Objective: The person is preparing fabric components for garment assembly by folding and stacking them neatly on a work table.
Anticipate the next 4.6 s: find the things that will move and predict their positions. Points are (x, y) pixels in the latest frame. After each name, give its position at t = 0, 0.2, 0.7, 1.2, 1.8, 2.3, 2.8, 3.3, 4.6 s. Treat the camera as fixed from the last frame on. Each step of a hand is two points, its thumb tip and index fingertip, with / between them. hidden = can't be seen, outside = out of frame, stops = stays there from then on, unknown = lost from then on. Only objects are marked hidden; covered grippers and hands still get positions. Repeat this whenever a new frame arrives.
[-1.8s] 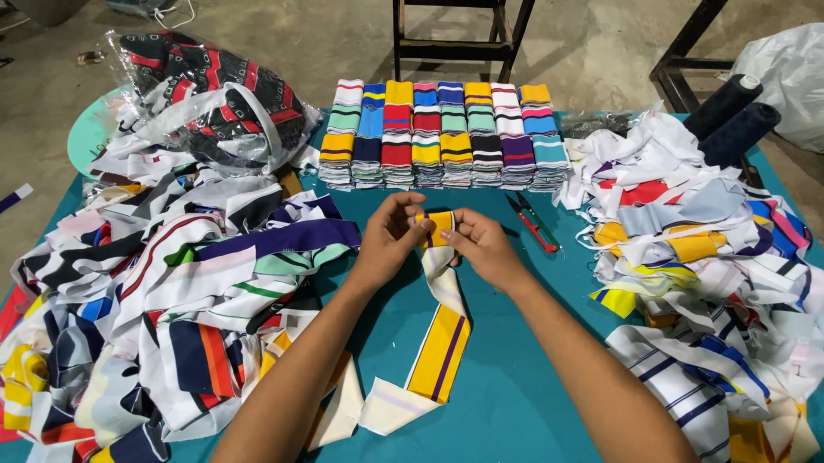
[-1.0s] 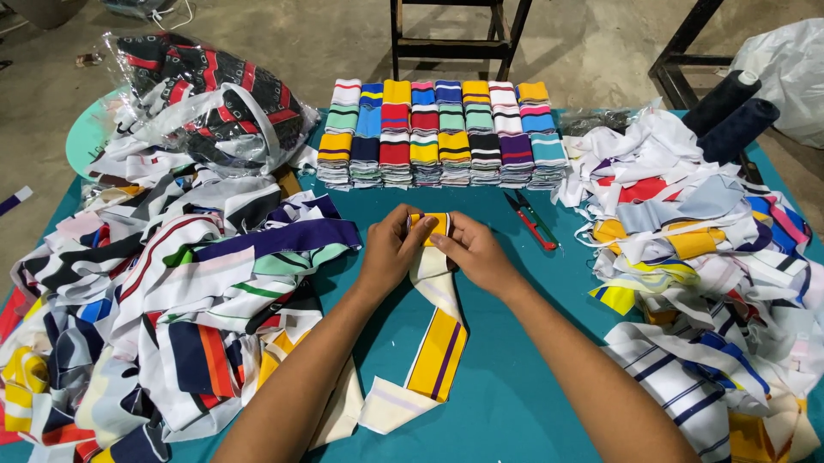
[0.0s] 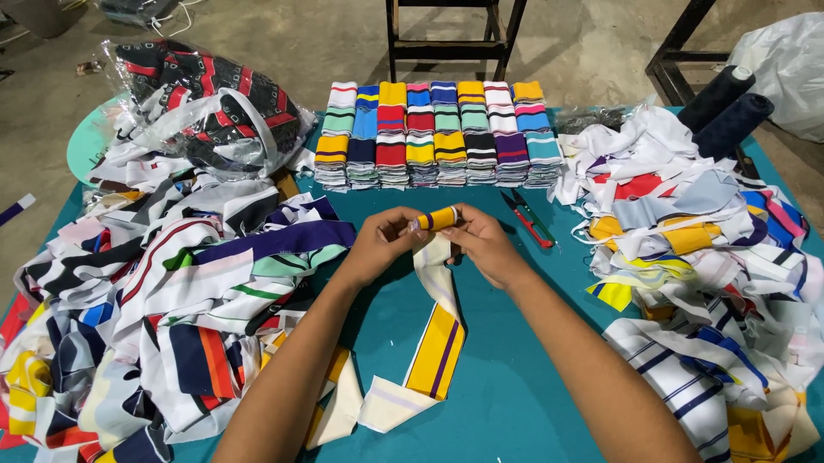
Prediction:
yellow fabric strip with purple stripe: (440, 302) (441, 302) (438, 302) (433, 301) (432, 300) (431, 301) (428, 290) (420, 290) (430, 282)
left hand: (427, 228)/(431, 222) (421, 218)/(429, 225) (432, 229)/(432, 219) (426, 222)/(430, 223) (424, 220)/(431, 222) (428, 226)/(433, 222) (437, 239)/(433, 227) (404, 221)/(425, 218) (423, 219)/(427, 222)

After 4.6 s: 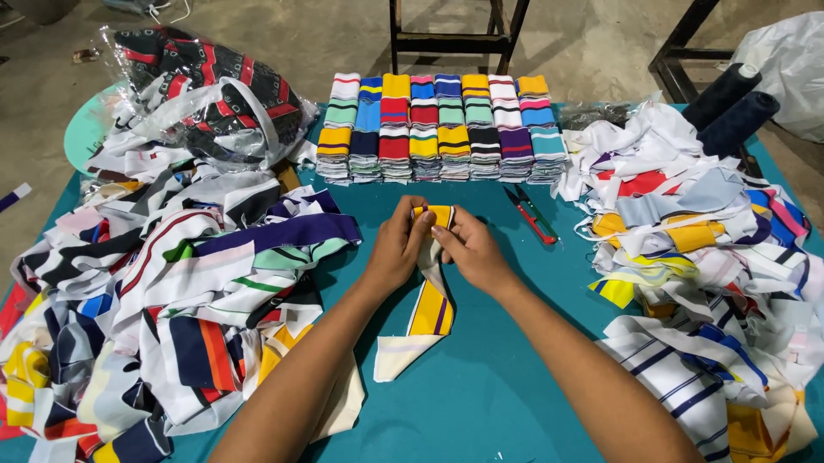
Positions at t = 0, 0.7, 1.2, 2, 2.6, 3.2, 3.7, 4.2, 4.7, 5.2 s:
yellow fabric strip with purple stripe: (433, 277) (433, 272) (449, 243) (439, 271) (434, 284) (429, 282) (428, 277) (431, 264) stops
left hand: (427, 213)/(431, 216) (438, 221)/(431, 206) (435, 230)/(445, 237) (433, 228)/(425, 205) (420, 222)/(428, 212) (431, 225)/(431, 204) (419, 210)/(430, 214) (432, 223)/(433, 215) (415, 209)/(429, 212) (430, 217)/(431, 218)
right hand: (436, 229)/(430, 227) (441, 224)/(431, 225) (478, 190)/(475, 183) (443, 219)/(436, 208) (442, 227)/(435, 210) (441, 219)/(432, 213) (433, 223)/(425, 214) (441, 223)/(433, 209) (455, 225)/(437, 212) (440, 219)/(428, 219)

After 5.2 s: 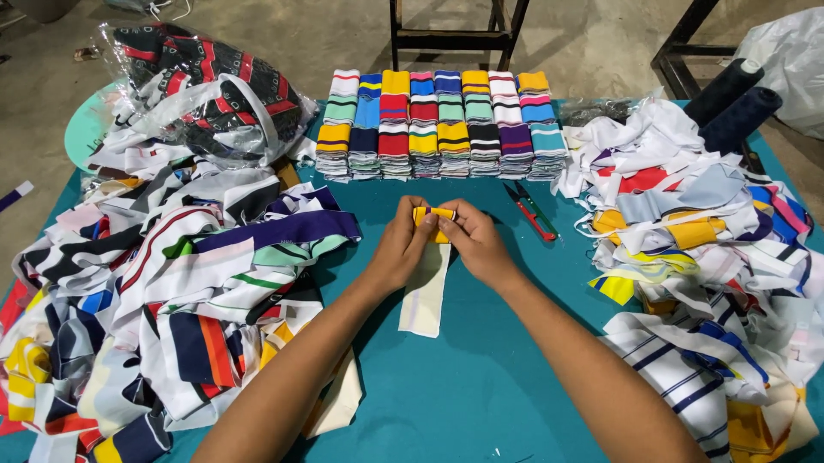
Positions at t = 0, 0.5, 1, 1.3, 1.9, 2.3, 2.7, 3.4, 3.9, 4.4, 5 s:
yellow fabric strip with purple stripe: (429, 257) (428, 258) (431, 245) (431, 248) (432, 236) (434, 233) (431, 234) (434, 234) (436, 219) stops
left hand: (430, 214)/(432, 215) (428, 210)/(427, 215) (432, 227)/(433, 213) (420, 222)/(432, 212) (427, 219)/(424, 205) (431, 222)/(433, 216) (425, 214)/(427, 211) (413, 211)/(427, 207) (432, 225)/(426, 200) (425, 225)/(435, 213) (425, 222)/(426, 199)
right hand: (441, 216)/(429, 216) (437, 220)/(427, 217) (439, 221)/(433, 207) (446, 221)/(436, 211) (442, 216)/(429, 208) (443, 212)/(439, 202) (434, 224)/(428, 219) (456, 220)/(438, 207) (441, 218)/(437, 212) (445, 224)/(439, 211) (439, 223)/(433, 215)

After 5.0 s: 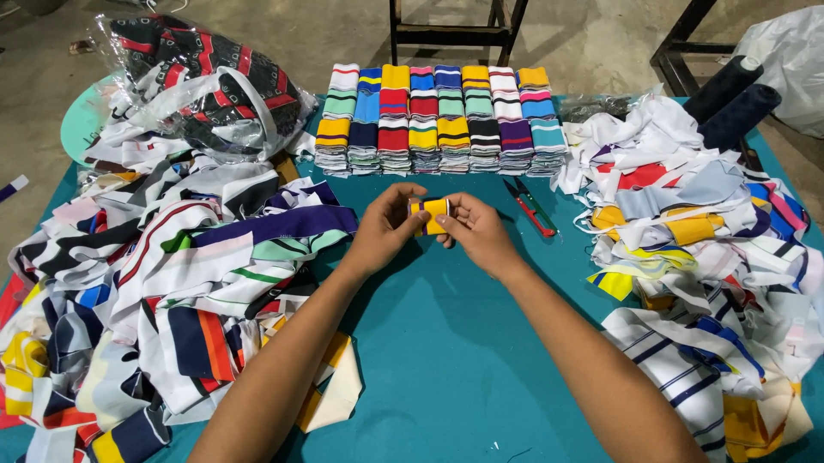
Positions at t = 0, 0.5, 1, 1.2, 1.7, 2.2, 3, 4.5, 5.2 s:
yellow fabric strip with purple stripe: (431, 215) (428, 216) (435, 214) (438, 214) (433, 213) (498, 137) (499, 70) stops
mint green fabric strip with black stripe: (296, 247) (296, 247) (296, 247) (296, 247) (296, 247) (296, 247) (296, 247) (296, 247) (338, 232)
left hand: (426, 216)/(427, 193) (434, 219)/(430, 210) (428, 207)/(430, 210) (428, 209)/(429, 214) (428, 210)/(427, 211) (461, 245)/(456, 237) (484, 263)/(481, 260) (472, 268)/(470, 263) (336, 233)/(337, 225)
right hand: (440, 217)/(434, 209) (437, 221)/(432, 218) (438, 214)/(439, 212) (443, 208)/(446, 206) (437, 215)/(438, 204) (508, 141)/(508, 127) (508, 64)/(514, 60) (535, 77)/(526, 71) (407, 226)/(394, 197)

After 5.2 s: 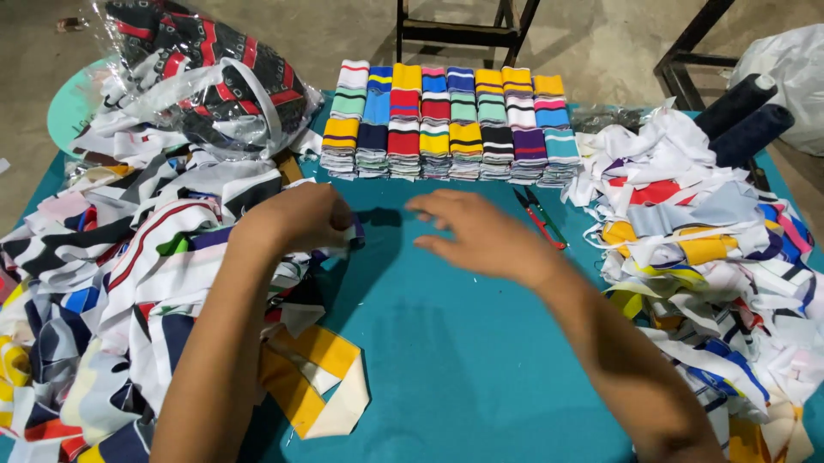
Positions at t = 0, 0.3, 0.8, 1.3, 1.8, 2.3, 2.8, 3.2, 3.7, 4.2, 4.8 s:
mint green fabric strip with black stripe: (345, 242) (390, 264) (406, 230) (397, 264) (408, 297) (433, 279) (457, 263) (443, 252) (453, 251) (435, 322) (431, 315)
left hand: (343, 243)/(343, 233) (384, 244)/(402, 237) (348, 218)/(359, 216) (346, 285)/(337, 263) (388, 321)/(419, 267) (459, 221)/(458, 180) (439, 283)/(431, 284) (430, 236)/(431, 221) (443, 239)/(445, 199) (454, 264)/(454, 234) (454, 219)/(458, 220)
right hand: (421, 240)/(407, 208) (386, 252)/(377, 244) (444, 237)/(444, 237) (468, 263)/(444, 247) (474, 288)/(458, 267) (460, 270)/(453, 274) (485, 225)/(473, 238) (475, 241)/(492, 211) (453, 266)/(449, 266) (469, 251)/(470, 247) (464, 232)/(462, 217)

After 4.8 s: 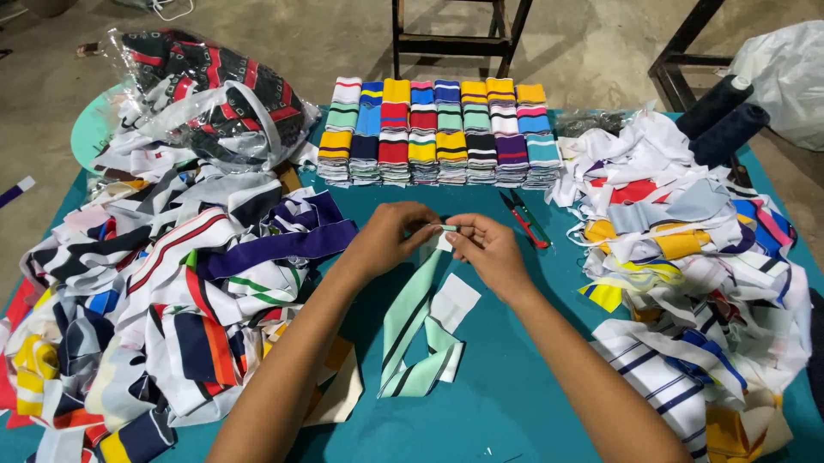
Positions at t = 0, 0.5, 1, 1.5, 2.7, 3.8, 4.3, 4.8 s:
mint green fabric strip with black stripe: (418, 315) (419, 309) (419, 308) (418, 307) (408, 239) (447, 265) (452, 296) (452, 277)
left hand: (438, 226)/(442, 227) (432, 227)/(437, 226) (436, 229)/(439, 228) (445, 223)/(446, 222) (324, 151)/(333, 154) (297, 151)/(303, 154) (445, 219)/(451, 215) (435, 323)/(431, 326)
right hand: (450, 237)/(448, 223) (452, 227)/(446, 225) (448, 234)/(446, 234) (436, 246)/(434, 230) (467, 304)/(444, 317) (592, 337)/(528, 293) (473, 230)/(462, 214) (530, 186)/(515, 193)

